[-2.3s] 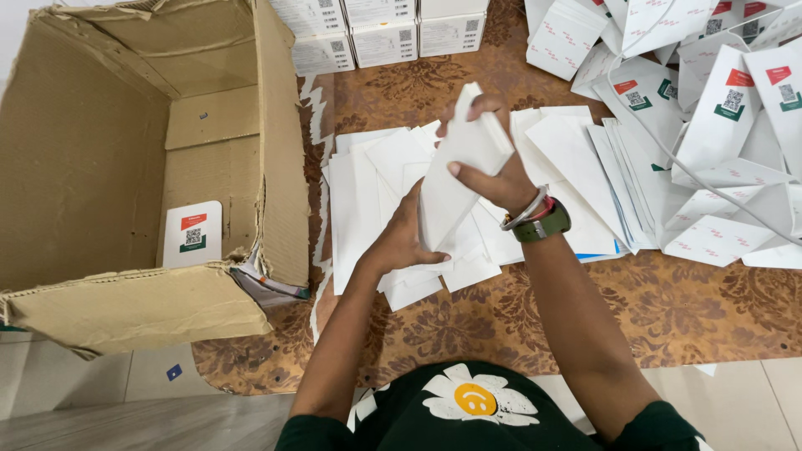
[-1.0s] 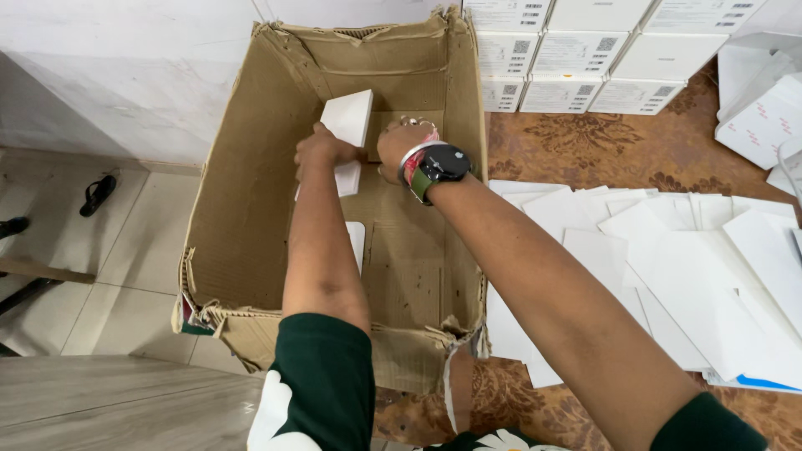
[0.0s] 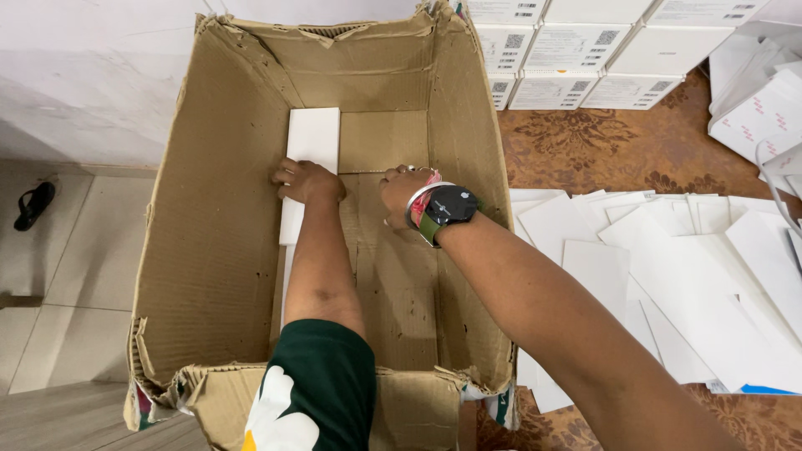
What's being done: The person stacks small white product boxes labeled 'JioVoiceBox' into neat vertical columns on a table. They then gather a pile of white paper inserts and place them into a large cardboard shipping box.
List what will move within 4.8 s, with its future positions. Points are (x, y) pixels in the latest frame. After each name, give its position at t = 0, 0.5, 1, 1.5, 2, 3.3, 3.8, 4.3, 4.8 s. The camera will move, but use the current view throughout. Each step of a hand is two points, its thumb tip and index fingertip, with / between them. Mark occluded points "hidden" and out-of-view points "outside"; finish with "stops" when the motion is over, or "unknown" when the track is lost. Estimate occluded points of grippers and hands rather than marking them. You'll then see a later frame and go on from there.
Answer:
thin stack of white paper inserts: hidden hidden hidden hidden (672, 269) (627, 260) (614, 264) (610, 282) (607, 277)
loose pile of white paper inserts: (645, 288) (645, 288) (645, 288) (648, 297) (642, 295) (631, 298) (641, 297) (669, 320) (669, 320)
left hand: (339, 197)/(293, 166) (371, 111)/(349, 105) unknown
right hand: (390, 223)/(392, 190) (395, 154)/(374, 152) (579, 201)/(562, 185) (700, 272)/(736, 233) (723, 262)/(752, 234) (644, 265)/(661, 235) (614, 284)/(637, 245) (655, 280)/(685, 235) (669, 295)/(660, 277)

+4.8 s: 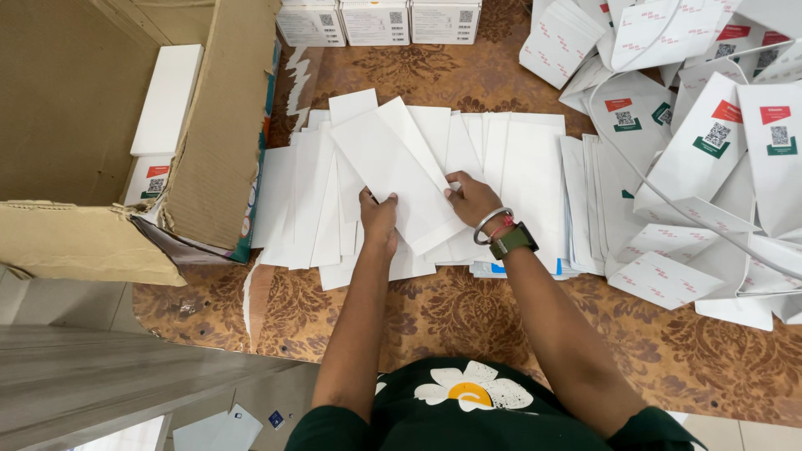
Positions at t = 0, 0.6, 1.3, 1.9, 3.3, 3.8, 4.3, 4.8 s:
thin stack of white paper inserts: (399, 178) (415, 101) (432, 129) (462, 146) (481, 169) (486, 178) (485, 181) (452, 165)
left hand: (394, 197)/(376, 186) (396, 154)/(370, 112) (416, 171)/(404, 143) (423, 196)/(389, 168) (490, 210)/(445, 171) (424, 194)/(378, 176) (411, 200)/(376, 175) (443, 186)/(404, 156)
right hand: (445, 191)/(450, 181) (456, 177)/(447, 152) (433, 168)/(454, 138) (477, 162)/(477, 155) (527, 153)/(480, 154) (538, 155)/(470, 150) (544, 158)/(471, 148) (501, 145)/(458, 143)

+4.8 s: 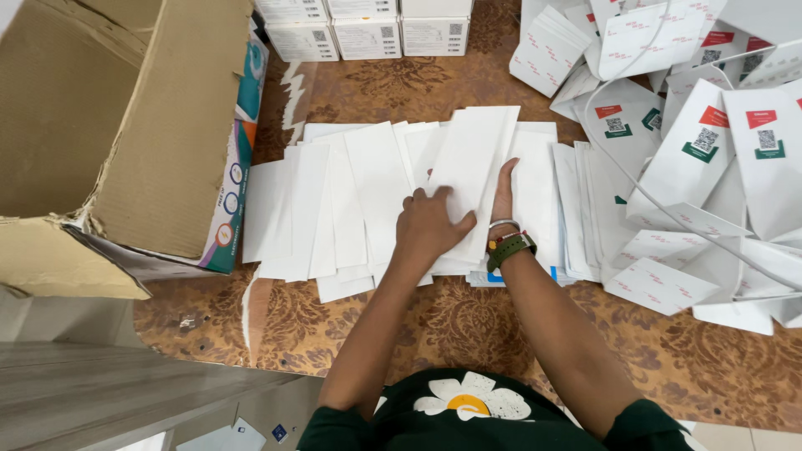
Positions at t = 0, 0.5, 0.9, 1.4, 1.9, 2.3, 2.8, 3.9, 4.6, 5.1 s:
thin stack of white paper inserts: (469, 182) (470, 199) (395, 176) (297, 72) (181, 77) (195, 72) (231, 107) (241, 125) (237, 128) (262, 132)
large open cardboard box: (107, 128) (113, 138) (117, 131) (136, 138) stops
left hand: (459, 203)/(421, 174) (228, 139)/(183, 120) (235, 141)/(225, 126) (209, 142)/(193, 119) (132, 106)/(143, 61) (149, 103)/(170, 63) (240, 128)/(221, 102) (265, 161)/(238, 118) (243, 177)/(260, 120) (276, 164)/(287, 148)
right hand: (517, 162)/(474, 159) (480, 178)/(447, 176) (401, 143)/(373, 147) (326, 28)/(246, 31) outside/(165, 11) (189, 18)/(196, 41) (231, 107)/(246, 99) (251, 137)/(271, 135) (255, 140)/(264, 129) (244, 140)/(259, 127)

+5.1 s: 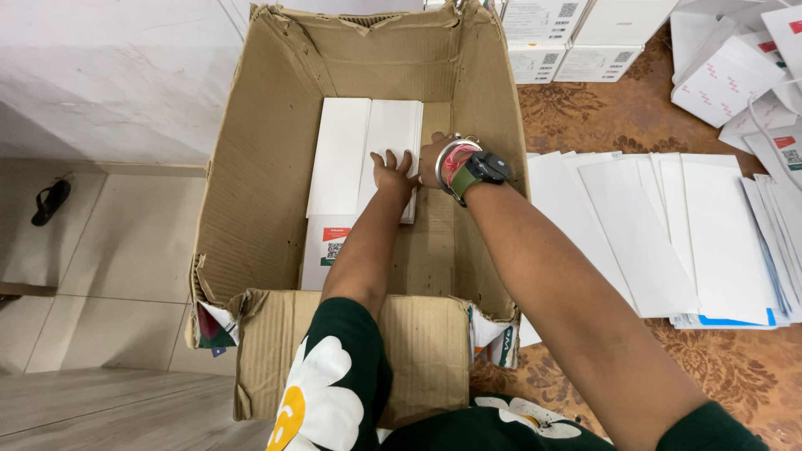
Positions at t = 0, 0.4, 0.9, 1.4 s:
loose pile of white paper inserts: (642, 238) (642, 238) (614, 231) (623, 231)
left hand: (414, 195)/(418, 177) (437, 182)/(433, 139) (530, 159)/(500, 104) (492, 168)/(486, 97)
right hand: (425, 178)/(432, 162) (459, 43)/(451, 32) (480, 225)/(480, 190) (553, 203)/(556, 174)

